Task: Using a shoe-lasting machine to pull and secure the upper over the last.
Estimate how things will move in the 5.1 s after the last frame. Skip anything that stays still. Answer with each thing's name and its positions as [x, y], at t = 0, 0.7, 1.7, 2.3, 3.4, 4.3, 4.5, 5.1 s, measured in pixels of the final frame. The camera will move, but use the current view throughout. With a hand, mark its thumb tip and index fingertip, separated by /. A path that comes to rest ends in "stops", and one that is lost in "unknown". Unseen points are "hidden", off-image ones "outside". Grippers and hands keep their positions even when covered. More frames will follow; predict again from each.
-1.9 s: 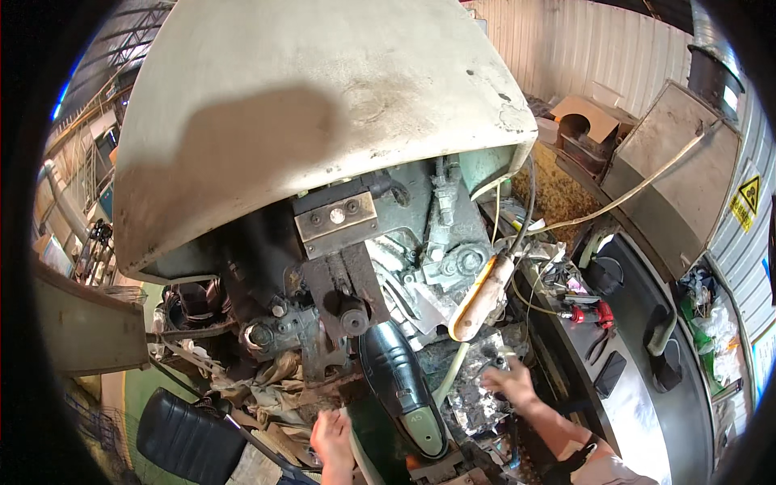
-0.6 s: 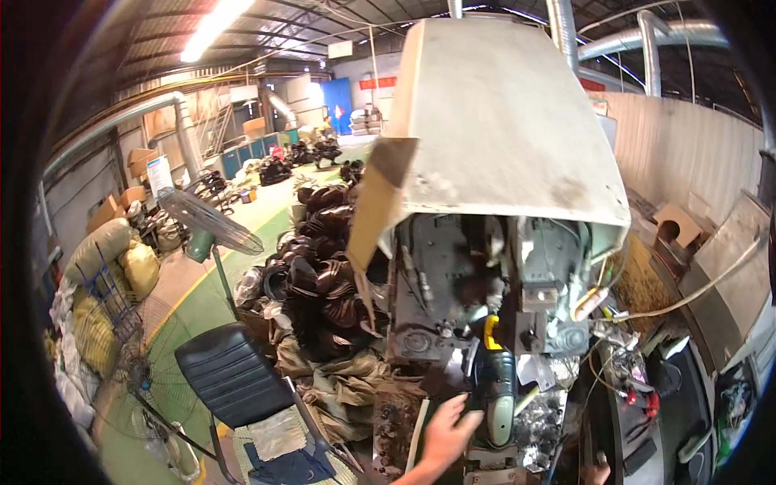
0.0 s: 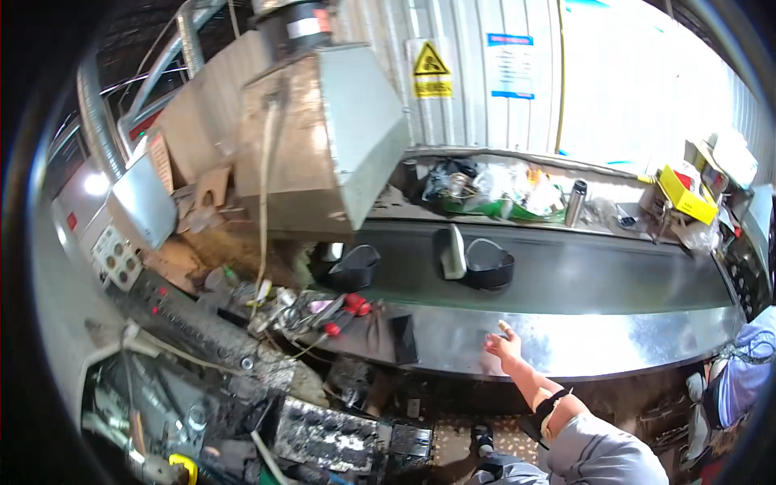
black leather shoe upper: [489, 266] [486, 262] [543, 350] [514, 350] [502, 361] [347, 441] [304, 484] outside
green shoe last: [453, 252] [453, 252] [476, 278] [540, 358] [524, 380] hidden hidden outside
left hand: outside [347, 389]/[334, 375] [460, 313]/[466, 293] [490, 312]/[502, 323] [496, 334]/[479, 334] [294, 416]/[292, 420] [225, 461]/[241, 463] outside
right hand: [492, 336]/[502, 321] [501, 262]/[518, 265] [573, 378]/[560, 372] [543, 387]/[548, 377] [516, 412]/[526, 381] [366, 420]/[354, 405] [310, 461]/[301, 445] [243, 471]/[244, 459]

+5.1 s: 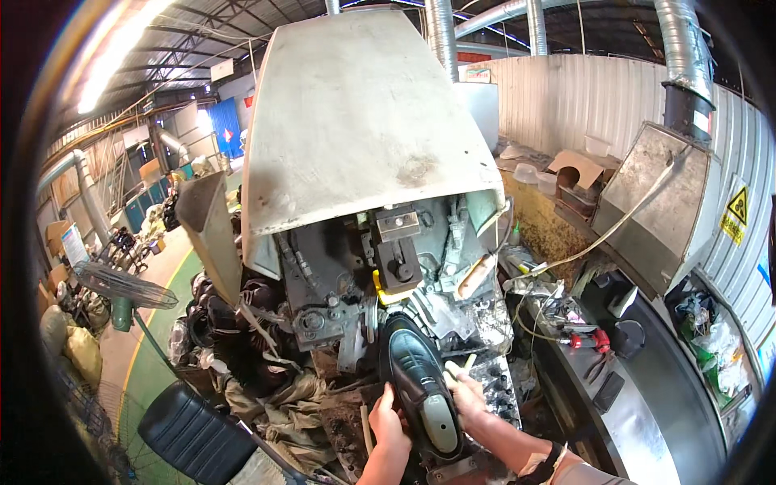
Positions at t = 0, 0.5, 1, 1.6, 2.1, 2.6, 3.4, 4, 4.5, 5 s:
black leather shoe on a green last: hidden hidden hidden hidden hidden hidden [312, 478] [598, 446] [697, 464] hidden
green shoe last: [439, 421] [428, 404] [427, 408] [430, 408] [430, 407] [430, 407] [430, 407] [430, 407] hidden hidden
left hand: [385, 384]/[399, 388] [388, 376]/[400, 375] [387, 380]/[396, 381] [388, 379]/[398, 379] [363, 401]/[366, 401] [420, 450]/[407, 444] [305, 454]/[306, 442] [496, 401]/[499, 400] [599, 449]/[596, 438] [623, 393]/[630, 379]
right hand: [444, 374]/[446, 365] [438, 366]/[440, 360] [435, 366]/[437, 358] [436, 364]/[440, 357] [486, 368]/[490, 362] [546, 371]/[545, 368] outside/[438, 474] outside/[583, 462] [690, 481]/[683, 481] [626, 480]/[628, 477]

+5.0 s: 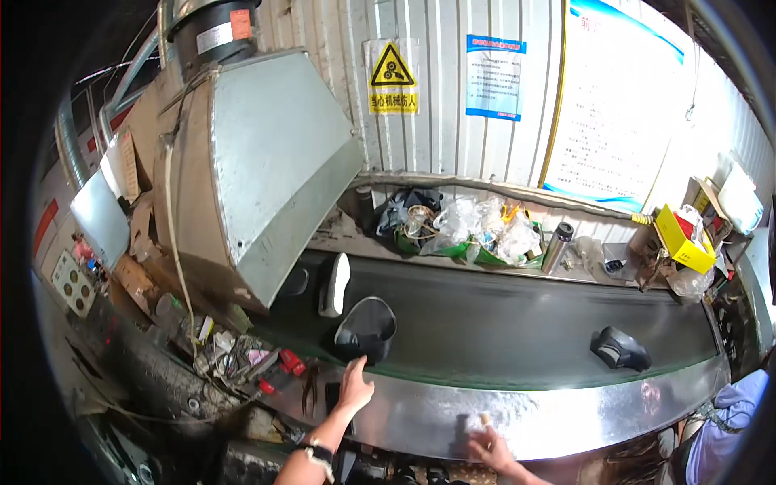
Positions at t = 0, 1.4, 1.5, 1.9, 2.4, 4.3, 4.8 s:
black leather shoe upper: [365, 330] [489, 402] [489, 400] [437, 430] [432, 417] outside outside
green shoe last: [335, 286] [426, 400] [435, 410] [457, 457] [449, 446] outside outside
left hand: [370, 384]/[365, 364] [434, 445]/[446, 443] [450, 461]/[462, 458] [417, 383]/[427, 390] [414, 374]/[408, 376] unknown
right hand: [475, 442]/[480, 431] [523, 427]/[510, 424] [525, 426]/[512, 422] [465, 478]/[463, 468] [441, 464]/[464, 439] outside outside

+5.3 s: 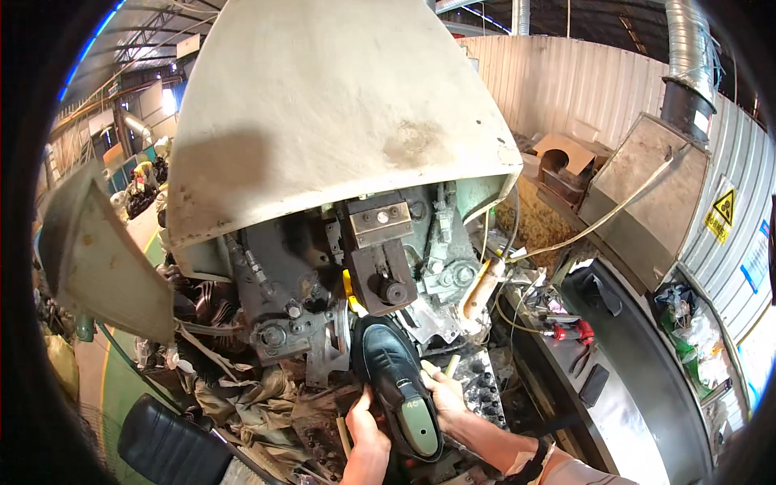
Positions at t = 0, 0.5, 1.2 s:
left hand: [364, 386]/[376, 382] [365, 389]/[373, 399] [360, 387]/[371, 389]

